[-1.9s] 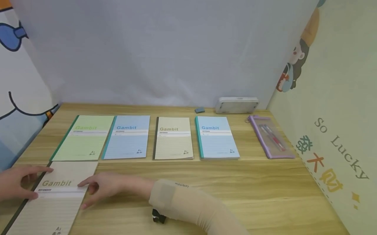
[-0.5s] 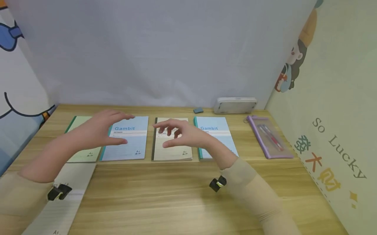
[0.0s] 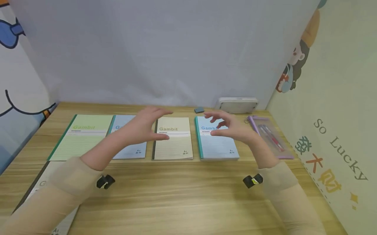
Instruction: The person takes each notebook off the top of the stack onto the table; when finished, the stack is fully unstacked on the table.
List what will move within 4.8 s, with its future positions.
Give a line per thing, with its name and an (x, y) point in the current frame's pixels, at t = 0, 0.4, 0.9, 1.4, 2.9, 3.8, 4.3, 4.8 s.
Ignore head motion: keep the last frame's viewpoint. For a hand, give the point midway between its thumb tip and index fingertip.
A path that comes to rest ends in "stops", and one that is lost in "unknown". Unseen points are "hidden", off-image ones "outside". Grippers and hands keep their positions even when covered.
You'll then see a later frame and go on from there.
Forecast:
light blue Gambit notebook: (217, 138) (217, 138) (217, 138) (217, 137) (219, 131) (209, 121) (196, 115) (177, 122)
left hand: (170, 124) (190, 125) (198, 128) unknown
right hand: (204, 123) (223, 120) (228, 127) (225, 133) (228, 127) (221, 117) (212, 112) (197, 117)

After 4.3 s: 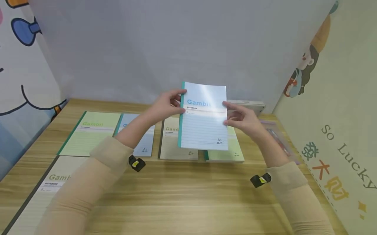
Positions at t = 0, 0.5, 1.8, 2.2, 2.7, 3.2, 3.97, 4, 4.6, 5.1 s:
light blue Gambit notebook: (204, 116) (185, 122) (135, 188) (126, 194) stops
left hand: (184, 102) (166, 105) (126, 163) (118, 169) (116, 171) (118, 164) (156, 139) (159, 138) (193, 129) (204, 132)
right hand: (219, 113) (205, 117) (157, 171) (149, 175) (145, 175) (150, 166) (195, 135) (197, 134) (227, 125) (231, 130)

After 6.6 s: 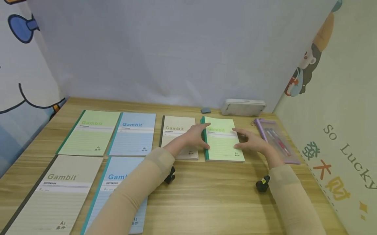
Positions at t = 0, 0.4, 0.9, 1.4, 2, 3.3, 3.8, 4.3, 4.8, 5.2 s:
light green Gambit notebook: (223, 138) (224, 136) (224, 132) (223, 128) (214, 128) (180, 190) (178, 195) stops
left hand: (207, 133) (207, 130) (204, 126) (203, 118) (194, 116) (167, 167) (165, 173) (165, 172) (181, 147) (200, 135)
right hand: (229, 136) (232, 132) (233, 126) (231, 119) (226, 119) (195, 168) (190, 175) (191, 174) (206, 154) (225, 133)

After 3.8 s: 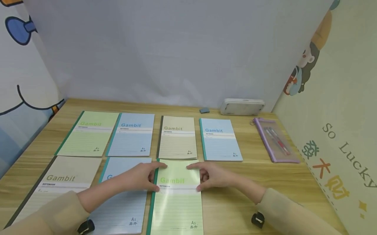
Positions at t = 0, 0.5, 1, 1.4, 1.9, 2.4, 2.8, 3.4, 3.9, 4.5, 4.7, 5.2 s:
light blue Gambit notebook: (220, 139) (220, 139) (220, 139) (220, 139) (220, 139) (220, 140) (220, 139) (221, 139) (223, 136) (228, 135) (230, 136) (235, 146)
left hand: (163, 174) (164, 173) (180, 147) (199, 135) (205, 133) (204, 134) (204, 136) (205, 133) (206, 126) (209, 122) (210, 122) (211, 129)
right hand: (189, 175) (189, 174) (204, 154) (224, 133) (228, 131) (229, 135) unknown

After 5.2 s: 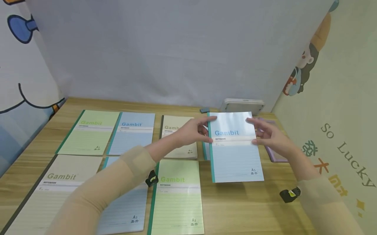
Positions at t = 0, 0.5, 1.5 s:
light blue Gambit notebook: (235, 146) (236, 174) (232, 197)
left hand: (212, 128) (210, 151) (208, 172)
right hand: (243, 130) (242, 150) (236, 171)

